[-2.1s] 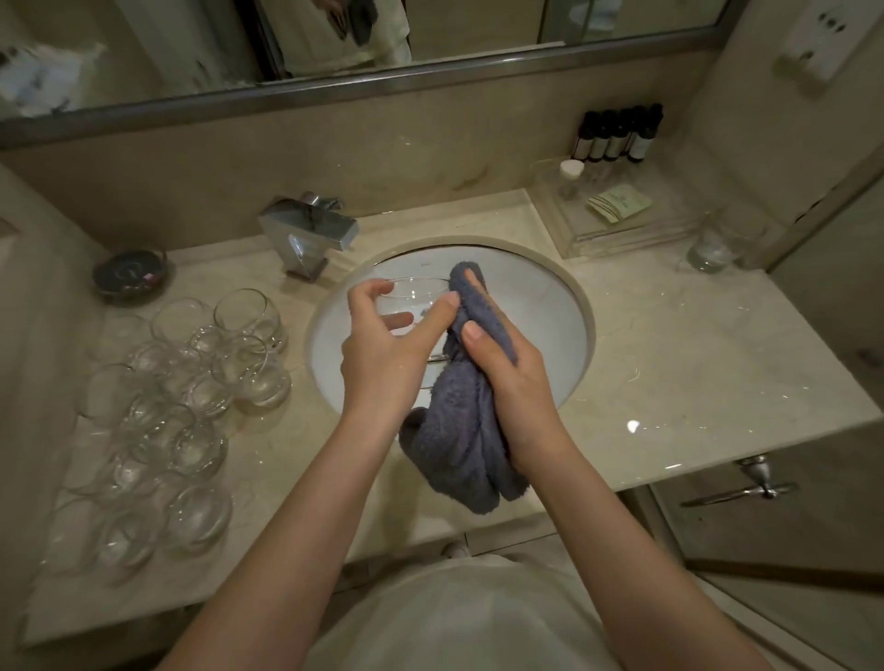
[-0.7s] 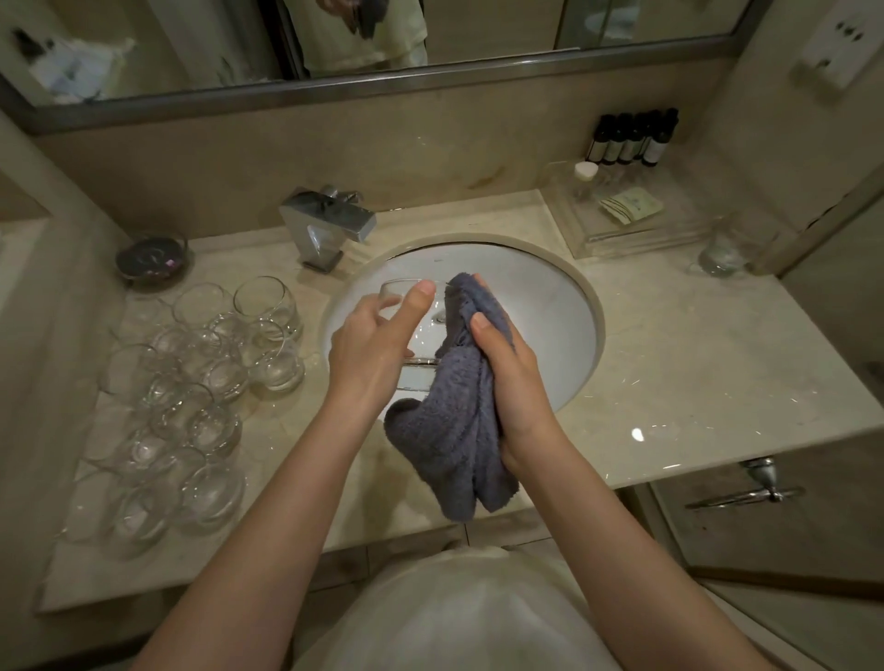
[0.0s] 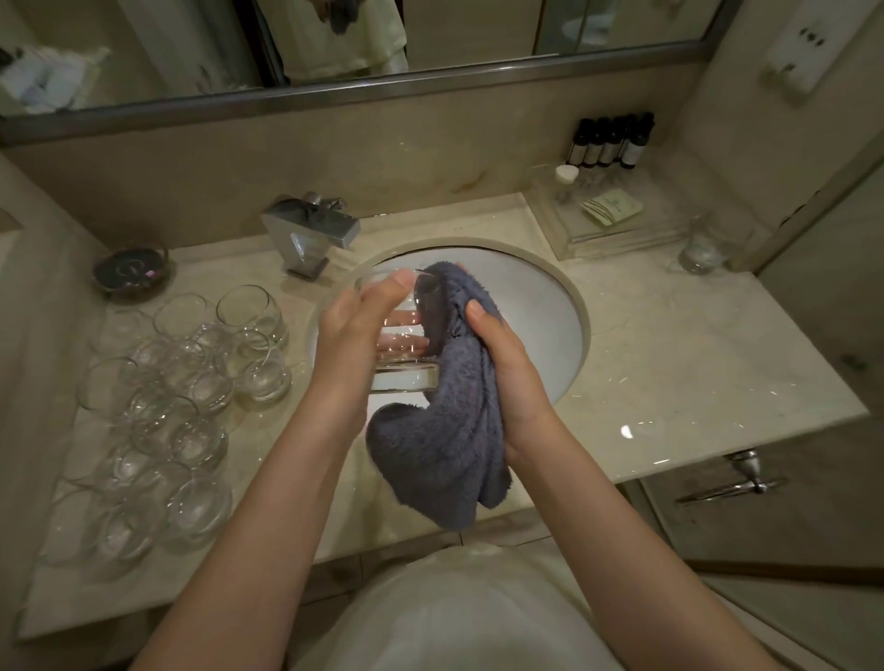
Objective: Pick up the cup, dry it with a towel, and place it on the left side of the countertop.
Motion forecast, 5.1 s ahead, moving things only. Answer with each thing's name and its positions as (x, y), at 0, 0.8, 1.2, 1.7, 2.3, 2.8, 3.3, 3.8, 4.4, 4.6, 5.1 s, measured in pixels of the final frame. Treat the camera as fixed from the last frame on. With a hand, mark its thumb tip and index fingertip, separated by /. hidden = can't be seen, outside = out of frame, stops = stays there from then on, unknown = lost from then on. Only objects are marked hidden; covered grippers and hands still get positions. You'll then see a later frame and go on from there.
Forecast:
blue-gray towel: (450, 412) (459, 416) (457, 415) (448, 420) (491, 394) (520, 404) (519, 425) (512, 446) (500, 426) (497, 427) (477, 436)
clear glass tumbler: (405, 332) (423, 332) (419, 335) (426, 319) (427, 337) (415, 340) (420, 359) (430, 384) (414, 355) (408, 364) (398, 368)
left hand: (423, 273)/(408, 283) (444, 279)/(401, 286) (435, 291)/(430, 312) (455, 275)/(445, 289) (400, 297)/(430, 298) (418, 298)/(412, 315) (396, 293)/(402, 328) (425, 344)/(420, 339) (414, 304)/(407, 325) (394, 303)/(398, 318) (392, 305)/(390, 330)
right hand: (451, 304)/(434, 299) (472, 306)/(454, 304) (478, 310)/(439, 319) (472, 308)/(435, 312) (488, 313)/(482, 279) (459, 361)/(435, 323) (433, 405)/(445, 396) (440, 408)/(417, 410) (433, 384)/(411, 382) (420, 334)/(404, 387) (411, 402)/(390, 394)

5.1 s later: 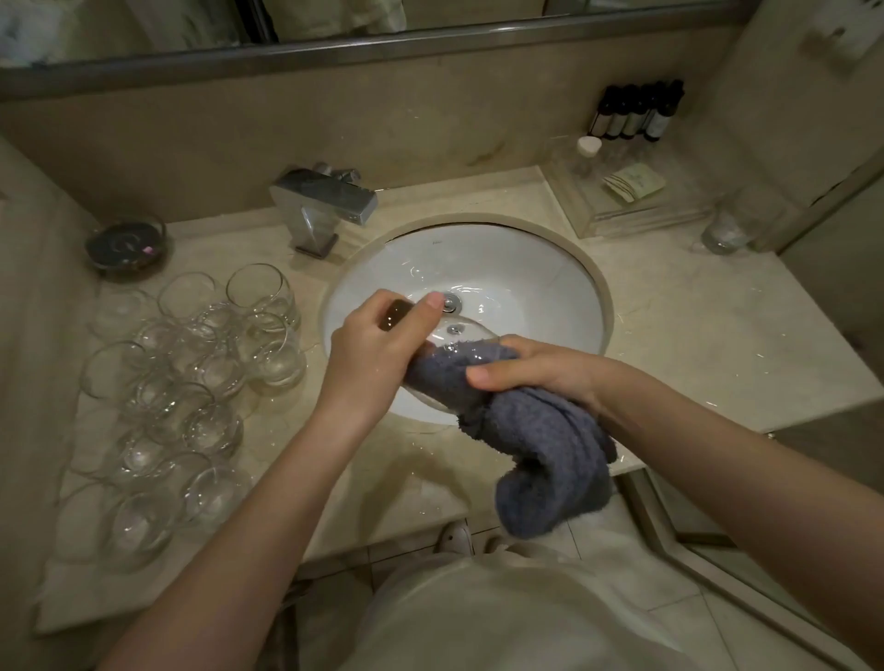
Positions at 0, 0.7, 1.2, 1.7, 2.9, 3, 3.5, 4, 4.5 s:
blue-gray towel: (536, 432) (548, 440) (546, 440) (544, 444) (519, 461) (514, 466) (494, 442) (487, 465) (492, 467)
clear glass tumbler: (442, 357) (444, 370) (438, 375) (434, 371) (410, 407) (407, 417) (316, 377) (274, 400) (268, 402)
left hand: (439, 290)/(428, 315) (445, 340)/(447, 322) (431, 339)/(437, 331) (418, 311)/(430, 321) (438, 336)/(446, 379) (445, 388)/(435, 416) (330, 391)/(329, 314) (318, 426)/(254, 357) (305, 423)/(242, 364)
right hand: (467, 396)/(434, 385) (497, 377)/(444, 397) (494, 377)/(435, 395) (485, 393)/(430, 393) (452, 423)/(424, 433) (443, 446)/(422, 442) (458, 385)/(426, 373) (460, 413)/(435, 404) (461, 416)/(441, 409)

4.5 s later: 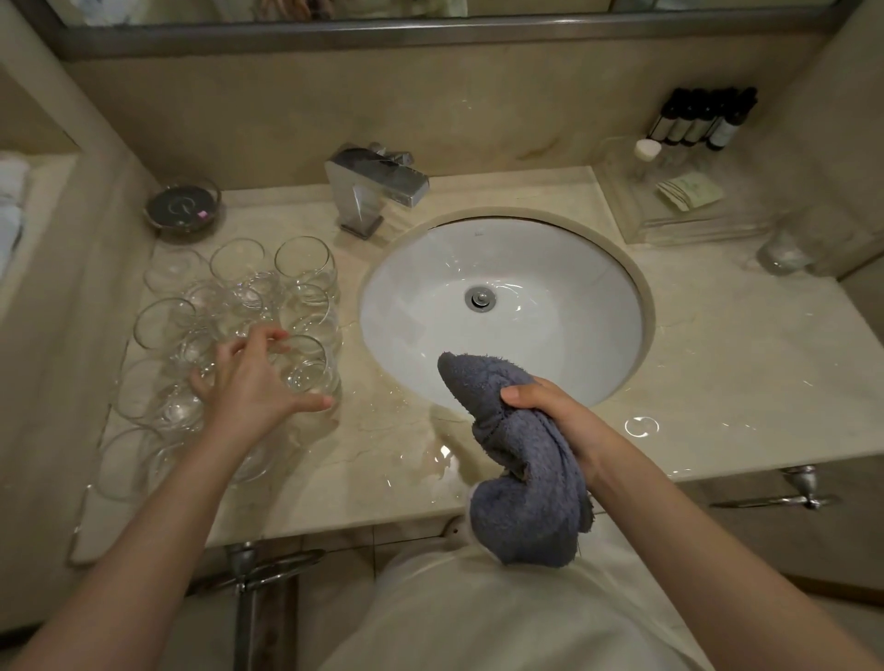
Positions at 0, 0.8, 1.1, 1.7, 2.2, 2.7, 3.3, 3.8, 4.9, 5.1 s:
blue-gray towel: (525, 459) (545, 453) (651, 448) outside outside outside (812, 316) (655, 311) (538, 414) (556, 431)
clear glass tumbler: (793, 245) (793, 245) (793, 245) (793, 245) (795, 242) (841, 262) (756, 268) (595, 258) (493, 327) (499, 345)
left hand: (338, 396)/(284, 332) (382, 351)/(329, 287) (540, 306)/(521, 268) (822, 284)/(804, 251) (813, 256)/(797, 249) (859, 267)/(848, 260) (852, 249)/(765, 223) (644, 193)/(582, 211) (542, 263)/(471, 273) (593, 285)/(483, 302)
right hand: (500, 404)/(477, 397) (516, 393)/(490, 382) (637, 380)/(614, 373) outside/(841, 358) outside outside (815, 252)/(827, 211) (670, 221)/(657, 183) (566, 302)/(539, 270) (576, 316)/(565, 275)

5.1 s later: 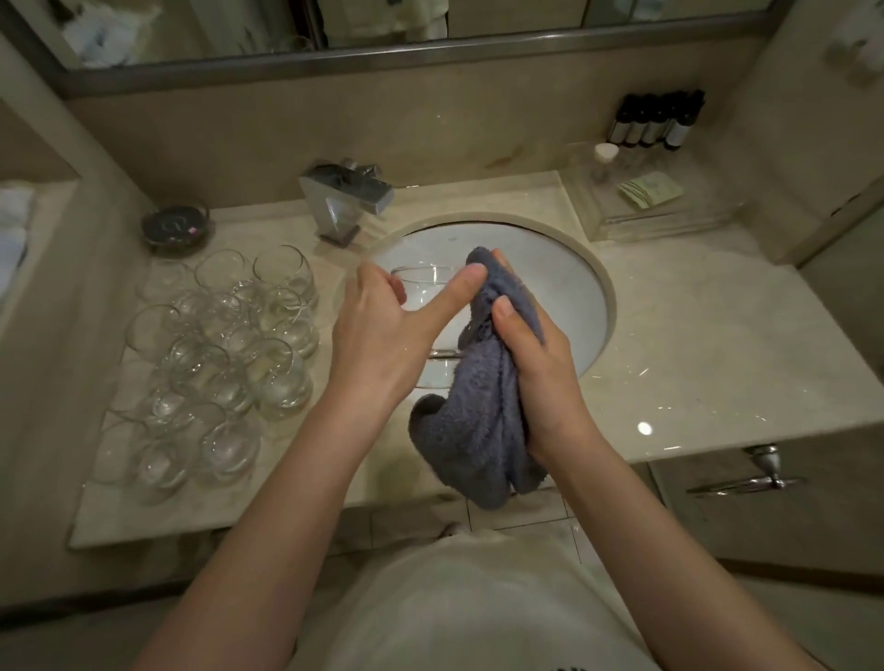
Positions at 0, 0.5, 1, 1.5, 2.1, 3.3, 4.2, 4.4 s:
blue-gray towel: (477, 398) (475, 407) (462, 414) (461, 410) (494, 418) (474, 434) (440, 423) (461, 423)
clear glass tumbler: (430, 327) (427, 325) (415, 334) (390, 372) (374, 357) (386, 371) (356, 349) (390, 351)
left hand: (488, 264)/(415, 289) (470, 263)/(408, 276) (463, 289)/(403, 290) (409, 372)/(410, 302) (372, 341)/(370, 310) (376, 322)/(376, 346) (313, 313)/(339, 304) (355, 283)/(366, 325)
right hand: (486, 295)/(481, 261) (491, 300)/(482, 265) (477, 310)/(461, 282) (463, 317)/(450, 295) (424, 385)/(405, 340) (397, 409)/(391, 411) (387, 357)/(356, 384) (394, 375)/(388, 382)

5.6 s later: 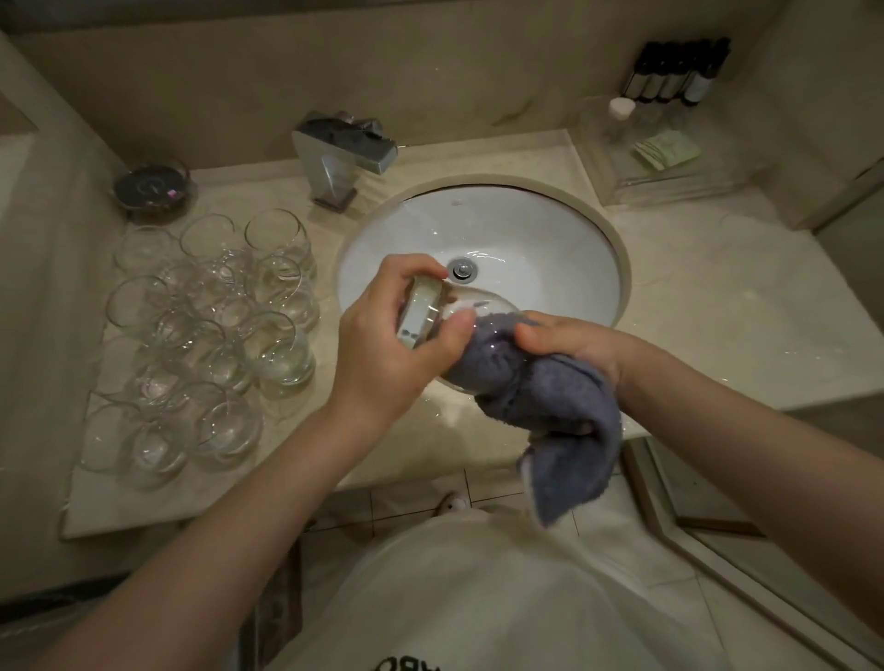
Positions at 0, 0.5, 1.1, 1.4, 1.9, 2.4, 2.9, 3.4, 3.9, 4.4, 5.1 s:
blue-gray towel: (552, 401) (559, 397) (562, 401) (532, 403) (539, 400) (552, 399) (569, 396) (565, 424) (516, 393) (432, 425) (423, 437)
clear glass tumbler: (460, 329) (468, 327) (450, 324) (450, 327) (458, 319) (464, 313) (468, 319) (436, 384) (362, 374) (279, 394) (280, 406)
left hand: (463, 299)/(443, 282) (464, 290)/(455, 282) (458, 313)/(440, 276) (445, 260)/(426, 283) (442, 244)/(437, 271) (458, 241)/(446, 257) (465, 264)/(453, 263) (469, 356)/(481, 351) (373, 382)/(365, 316) (320, 416)/(269, 348) (315, 428)/(260, 365)
right hand: (498, 339)/(449, 359) (518, 350)/(461, 361) (497, 360)/(455, 356) (461, 375)/(431, 353) (461, 371)/(438, 342) (475, 360)/(460, 343) (504, 350)/(466, 354) (481, 409)/(465, 402) (457, 338)/(427, 327) (370, 370)/(357, 360) (361, 385)/(351, 377)

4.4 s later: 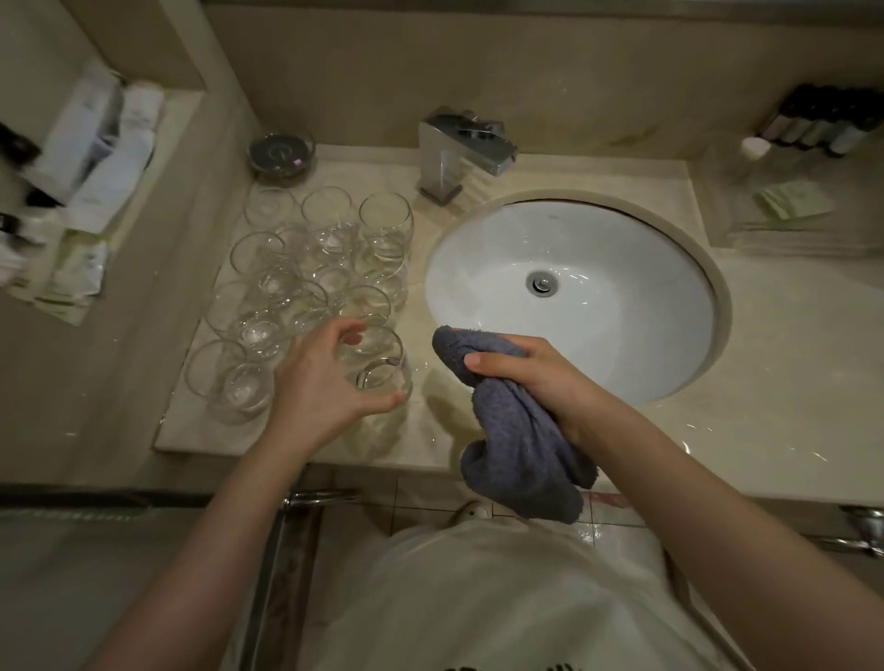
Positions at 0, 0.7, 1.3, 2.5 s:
blue-gray towel: (515, 429) (499, 438) (503, 449) (883, 230)
left hand: (410, 394)/(372, 321) (391, 405)/(353, 334) (395, 405)/(350, 334) (816, 204)/(821, 200)
right hand: (465, 362)/(454, 349) (450, 374)/(441, 365) (456, 383)/(448, 370) (832, 183)/(825, 169)

